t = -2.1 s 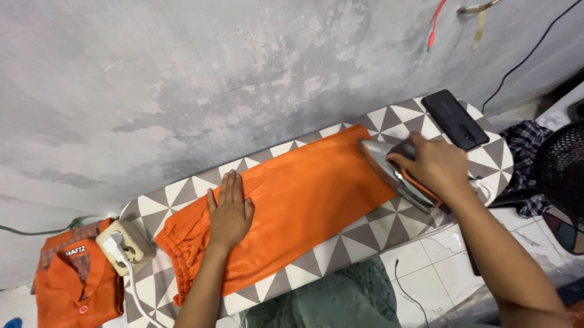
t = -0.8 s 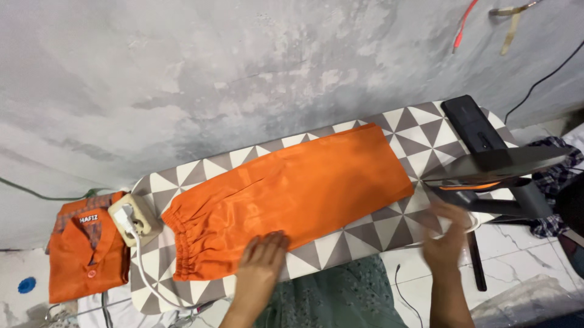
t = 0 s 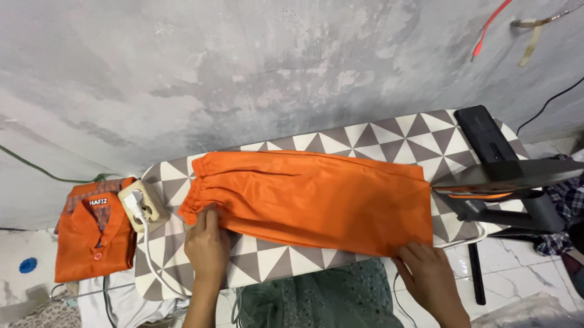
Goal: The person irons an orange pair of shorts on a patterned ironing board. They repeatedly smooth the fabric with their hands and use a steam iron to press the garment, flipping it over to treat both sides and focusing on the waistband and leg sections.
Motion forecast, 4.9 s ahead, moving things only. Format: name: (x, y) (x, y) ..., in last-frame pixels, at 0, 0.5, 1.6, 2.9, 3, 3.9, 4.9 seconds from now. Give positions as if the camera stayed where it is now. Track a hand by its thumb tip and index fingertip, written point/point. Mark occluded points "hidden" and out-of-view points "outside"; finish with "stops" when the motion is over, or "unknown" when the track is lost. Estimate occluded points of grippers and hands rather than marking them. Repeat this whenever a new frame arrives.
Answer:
orange shorts: (310, 200) (309, 201) (310, 196) (290, 166) (294, 166) (312, 168) (298, 181)
left hand: (216, 228)/(216, 208) (210, 219)/(210, 211) (252, 196)/(237, 182) (290, 208)/(281, 175) (284, 213)/(278, 188) (218, 241)/(223, 224) (193, 247)/(197, 234)
right hand: (396, 261)/(398, 255) (407, 240)/(413, 237) (241, 123)/(233, 107) (392, 147)/(391, 126) (402, 148)/(401, 126) (426, 147)/(428, 125) (397, 211)/(403, 194)

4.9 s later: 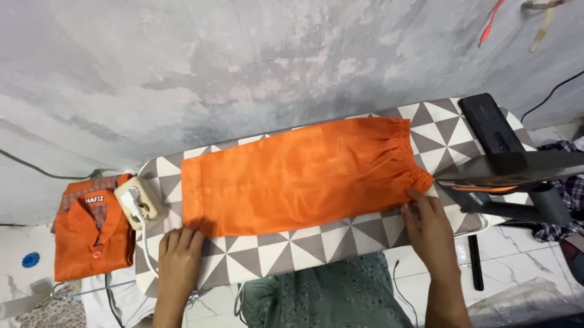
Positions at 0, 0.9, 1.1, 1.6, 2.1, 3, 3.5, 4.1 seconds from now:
gray and orange steam iron: (509, 185) (509, 185) (510, 187) (357, 201) (362, 197) (388, 205) (370, 214) (412, 214)
left hand: (196, 245)/(200, 232) (257, 223)/(253, 202) (274, 212)/(266, 181) (257, 219)/(247, 186) (259, 220)/(246, 185) (258, 219)/(246, 184) (258, 218)/(244, 183) (263, 222)/(245, 183)
right hand: (402, 208)/(409, 191) (539, 230)/(570, 226) (537, 213)/(549, 204) (335, 223)/(354, 205) (334, 203)/(359, 192) (364, 225)/(381, 206) (341, 221)/(365, 209) (386, 198)/(415, 192)

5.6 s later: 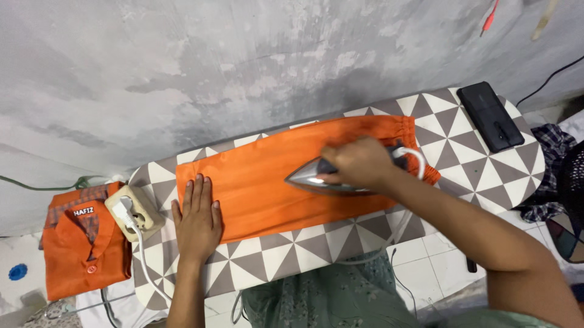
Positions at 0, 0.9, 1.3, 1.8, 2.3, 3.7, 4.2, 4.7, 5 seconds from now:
gray and orange steam iron: (342, 173) (364, 171) (360, 151) (358, 140) (362, 143) (365, 159) (365, 148) (377, 156) (392, 167)
right hand: (321, 181)/(334, 159) (345, 186)/(360, 161) (333, 143)/(356, 129) (334, 117)/(358, 110) (345, 113)/(348, 98) (366, 128)/(355, 107) (368, 113)/(370, 104) (376, 126)/(374, 109) (393, 131)/(396, 122)

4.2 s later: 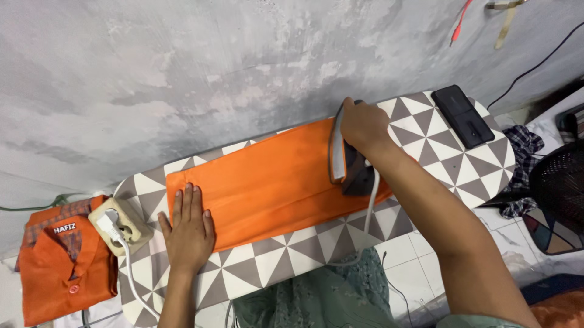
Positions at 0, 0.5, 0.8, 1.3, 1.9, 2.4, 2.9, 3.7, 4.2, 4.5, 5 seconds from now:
orange shorts: (278, 185) (278, 185) (278, 185) (278, 185) (278, 185) (291, 183) (295, 178) (284, 184) (288, 181) (287, 180) (293, 183)
gray and orange steam iron: (351, 153) (363, 160) (378, 168) (492, 143) (488, 173) (483, 176) stops
left hand: (206, 213)/(196, 188) (206, 214)/(195, 189) (205, 214)/(195, 189) (204, 213)/(194, 190) (241, 243)/(240, 218) (204, 250)/(209, 231) (164, 239)/(160, 233) (197, 211)/(172, 193) (200, 223)/(150, 212) (183, 223)/(158, 217) (193, 226)/(171, 213)
right hand: (352, 119)/(354, 110) (361, 131)/(357, 115) (377, 135)/(379, 126) (517, 151)/(547, 144) (495, 197)/(528, 198) (408, 199)/(403, 184) (421, 172)/(418, 164) (395, 174)/(392, 157) (381, 260)/(372, 244) (379, 282)/(370, 269) (254, 275)/(238, 218)

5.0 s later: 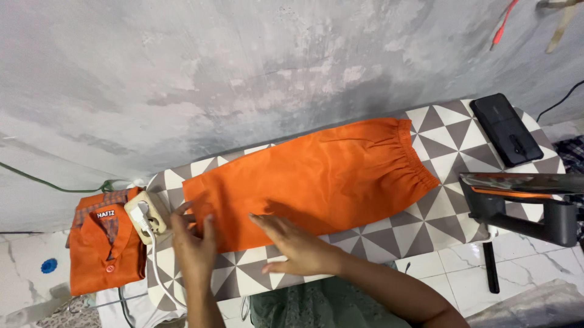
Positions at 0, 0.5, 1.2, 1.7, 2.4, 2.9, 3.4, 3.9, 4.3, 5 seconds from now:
orange shorts: (310, 184) (309, 185) (310, 181) (306, 186) (319, 176) stops
gray and orange steam iron: (520, 200) (520, 200) (520, 200) (520, 200) (520, 200) (498, 181) (255, 219) (262, 219) (286, 219) (361, 215)
left hand: (211, 216)/(192, 202) (263, 222)/(238, 194) (343, 324)/(354, 307) (282, 269)/(280, 255) (212, 229)/(184, 217) (200, 238)/(186, 222) (196, 239)/(197, 225) stops
right hand: (262, 271)/(252, 214) (256, 229)/(254, 196) (278, 209)/(278, 189) (392, 130)/(394, 117) outside (545, 194)/(532, 204) (228, 236)/(241, 209) (238, 247)/(247, 225) (259, 239)/(273, 219) (331, 210)/(353, 198)

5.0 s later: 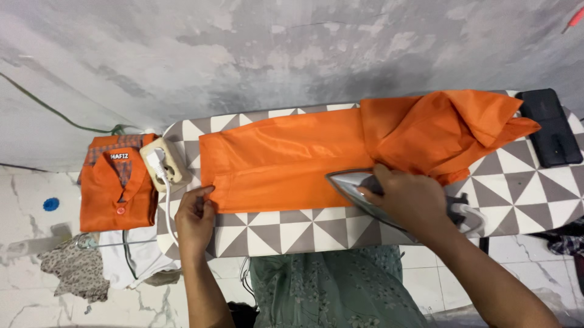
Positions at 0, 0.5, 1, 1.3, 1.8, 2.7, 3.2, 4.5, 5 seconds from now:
gray and orange steam iron: (392, 199) (471, 220) (485, 230) (414, 221) (285, 182) (256, 184) (237, 191) (256, 143) (241, 146)
left hand: (209, 202)/(209, 189) (210, 201)/(210, 189) (209, 202)/(210, 189) (208, 201)/(206, 190) (204, 203)/(185, 186) (198, 224)/(189, 208) (170, 225)/(162, 213) (219, 196)/(198, 179) (227, 202)/(219, 193)
right hand: (360, 190)/(384, 180) (448, 200)/(477, 196) (464, 221)/(486, 213) (384, 225)/(400, 205) (257, 190)/(272, 167) (239, 204)/(251, 179) (218, 209)/(227, 184) (260, 135)/(282, 114) (234, 161)/(243, 131)

